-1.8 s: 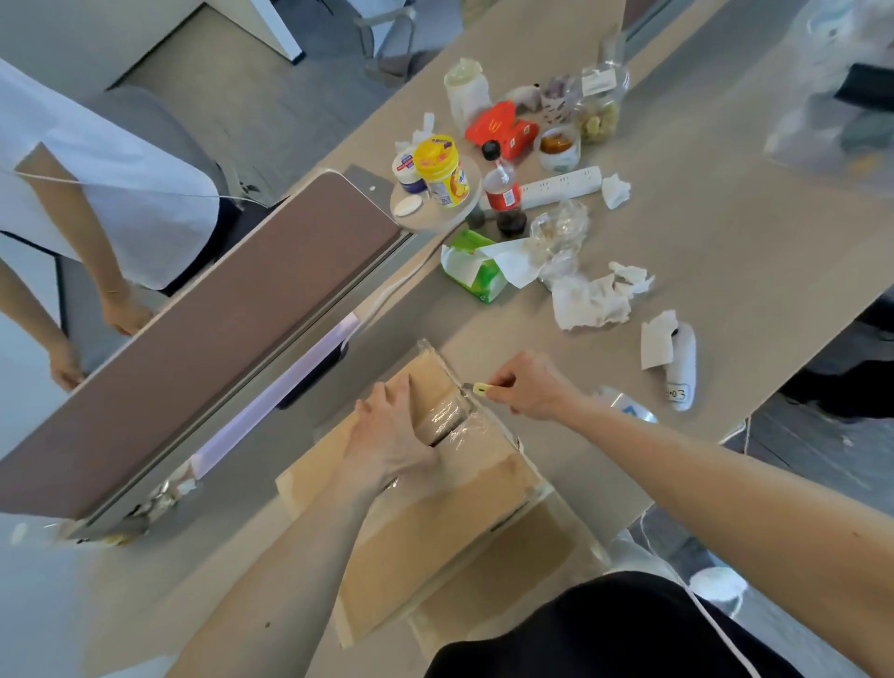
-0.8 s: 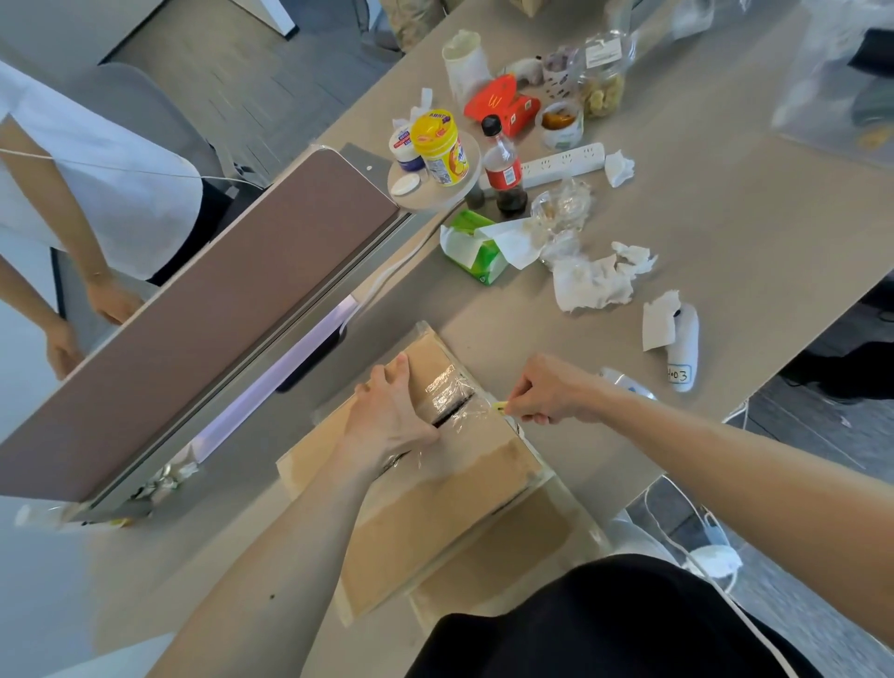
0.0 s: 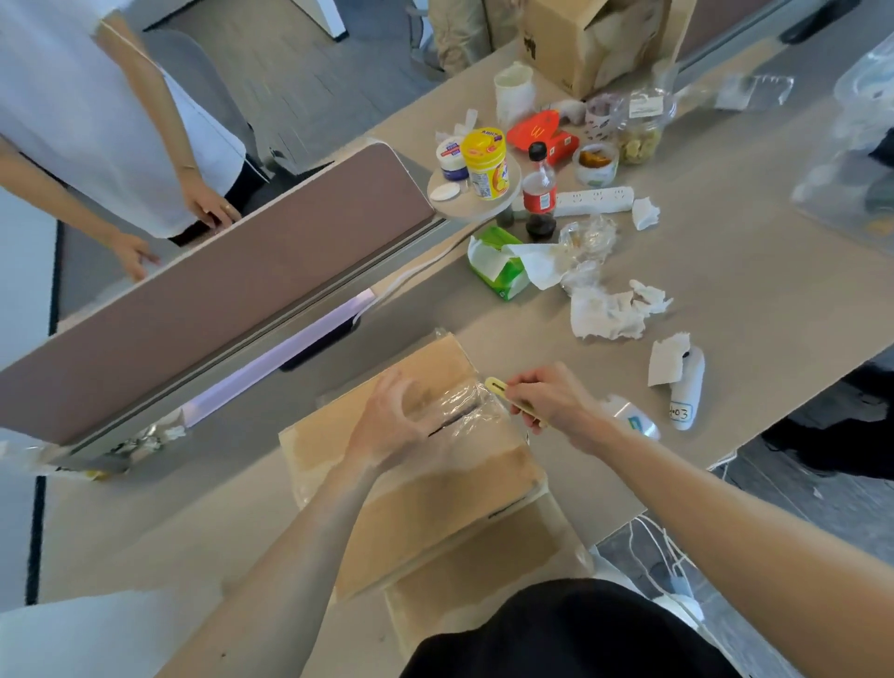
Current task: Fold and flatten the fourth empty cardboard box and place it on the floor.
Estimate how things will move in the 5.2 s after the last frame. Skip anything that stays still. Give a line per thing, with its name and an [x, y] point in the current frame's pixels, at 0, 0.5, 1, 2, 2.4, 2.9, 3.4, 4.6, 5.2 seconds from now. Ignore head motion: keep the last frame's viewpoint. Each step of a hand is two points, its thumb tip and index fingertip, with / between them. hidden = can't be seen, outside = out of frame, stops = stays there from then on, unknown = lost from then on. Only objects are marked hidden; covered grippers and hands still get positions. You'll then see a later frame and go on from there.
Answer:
yellow utility knife: [511, 398] [366, 449] [263, 521] [272, 528] [280, 536] [300, 543] [304, 573] [331, 676] [331, 676]
left hand: [446, 414]/[423, 385] [362, 441]/[377, 440] [256, 506]/[273, 515] [276, 526]/[266, 557] [287, 531]/[273, 568] [300, 548]/[296, 577] [304, 575]/[300, 611] [294, 561]/[284, 558] [367, 459]/[350, 395]
right hand: [512, 398]/[504, 405] [356, 453]/[358, 424] [317, 488]/[313, 462] [339, 505]/[330, 454] [344, 506]/[332, 451] [339, 508]/[331, 451] [341, 509]/[334, 449] [385, 476]/[378, 464] [400, 486]/[401, 443]

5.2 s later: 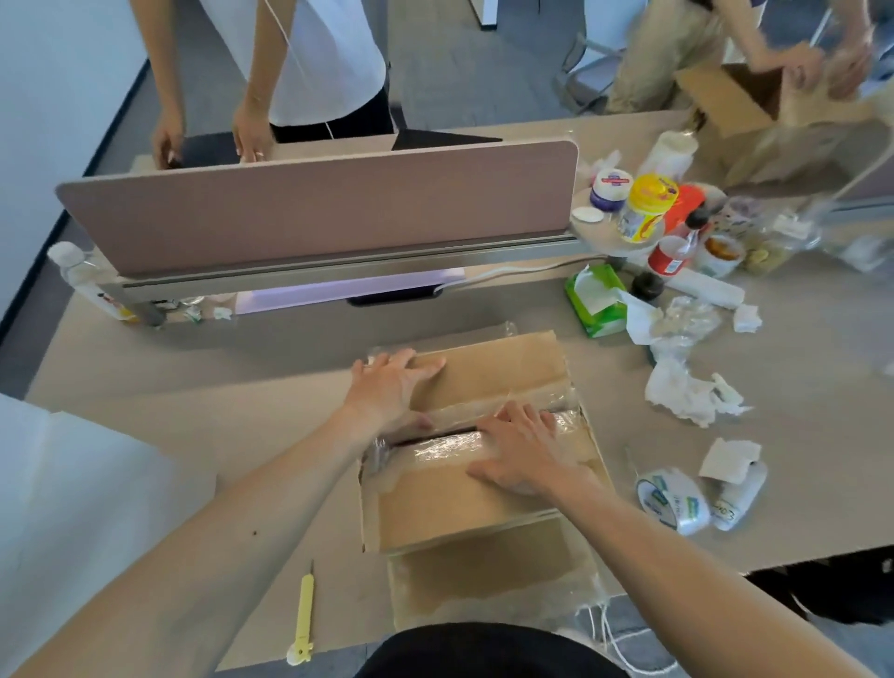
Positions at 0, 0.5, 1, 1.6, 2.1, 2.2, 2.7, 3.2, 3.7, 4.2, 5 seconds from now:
brown cardboard box: [482, 468] [485, 461] [487, 470] [486, 456] [489, 453] [481, 452] [497, 441] [489, 440] [483, 448] [487, 444] [480, 397]
left hand: [435, 424]/[441, 357] [445, 420]/[444, 344] [433, 373]/[446, 349] [404, 318]/[394, 311] [474, 426]/[467, 405] [463, 441]/[455, 423] [442, 424]/[430, 428] [341, 416]/[324, 393] [376, 357]/[359, 365] [377, 335]/[365, 359] [466, 294]/[474, 284]
right hand: [466, 464]/[474, 424] [507, 433]/[547, 444] [537, 492]/[553, 429] [532, 477]/[554, 413] [507, 436]/[487, 389] [511, 435]/[491, 403] [532, 406]/[516, 364] [640, 374]/[657, 331] [651, 448]/[681, 456] [603, 449]/[603, 487] [570, 334]/[575, 354]

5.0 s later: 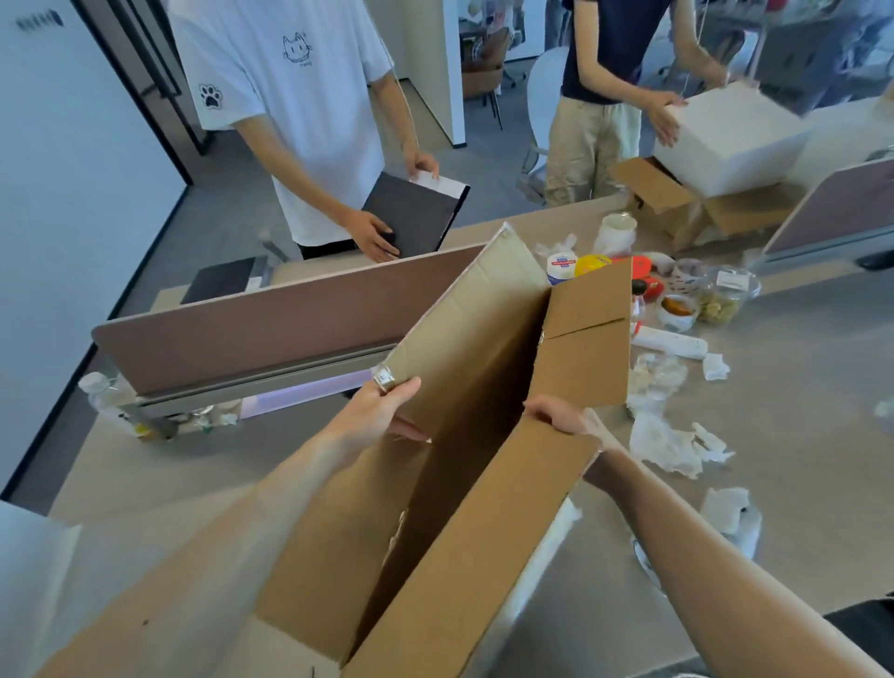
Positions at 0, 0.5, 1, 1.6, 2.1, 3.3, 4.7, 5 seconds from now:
brown cardboard box: [447, 468] [475, 476] [477, 496] [452, 510] [415, 525] [468, 524] [447, 507] [452, 526]
left hand: [424, 378]/[431, 369] [437, 391]/[450, 398] [422, 432]/[435, 437] [368, 489]/[357, 467] [306, 504]/[300, 479] [355, 537]/[342, 527] [401, 427]/[387, 408] [396, 425]/[389, 408]
right hand: [519, 401]/[528, 419] [510, 353]/[500, 396] [427, 457]/[438, 406] [530, 475]/[579, 480] [510, 482]/[515, 490] [544, 489]/[560, 495] [450, 414]/[455, 393] [451, 411]/[456, 391]

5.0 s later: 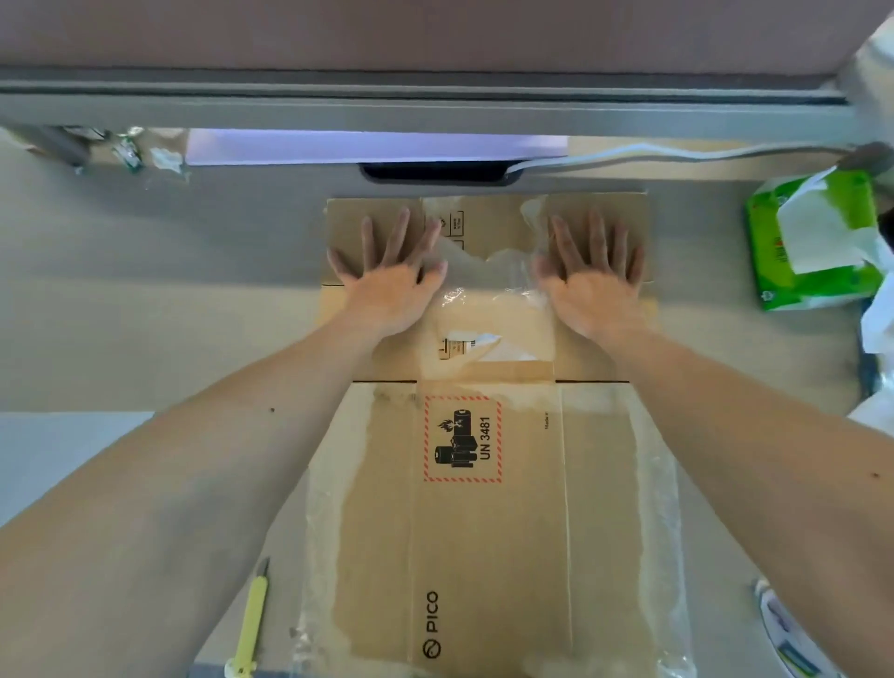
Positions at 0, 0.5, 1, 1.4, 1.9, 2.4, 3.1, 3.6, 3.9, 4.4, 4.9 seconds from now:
brown cardboard box: [489, 440] [488, 437] [485, 431] [485, 460] [489, 451] [486, 460] [489, 455] [504, 487] hidden hidden hidden
left hand: [441, 261]/[435, 222] [435, 391]/[423, 342] [431, 388]/[423, 340] [440, 518]/[426, 453] [448, 570]/[425, 500] [382, 434]/[351, 405] [336, 349]/[324, 372] [114, 346]/[139, 372] unknown
right hand: [543, 262]/[560, 223] [555, 393]/[582, 346] [554, 390]/[579, 347] [564, 520]/[584, 461] [558, 572]/[586, 513] [590, 500]/[617, 474] [631, 371]/[642, 395] [822, 322]/[808, 342] unknown

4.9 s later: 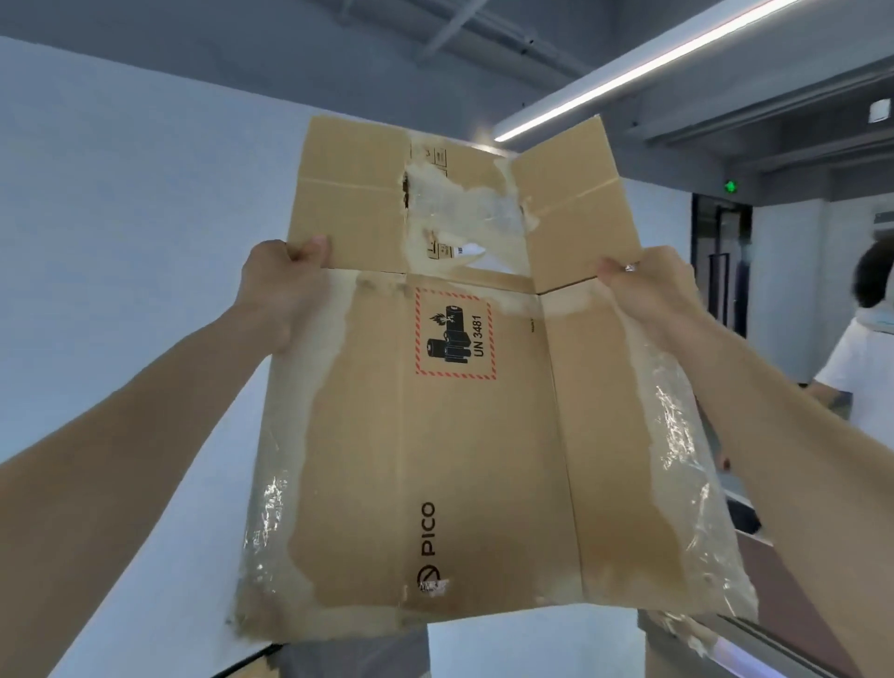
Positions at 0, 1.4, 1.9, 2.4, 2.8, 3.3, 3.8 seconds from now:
brown cardboard box: [475, 377] [143, 543] [161, 613] outside outside outside outside
left hand: [315, 233]/[311, 271] [13, 503]/[1, 529] [76, 594]/[67, 616] [131, 675]/outside outside outside outside
right hand: [599, 260]/[611, 283] [224, 462]/[233, 475] [227, 556]/[233, 560] [243, 637]/[241, 642] outside outside outside

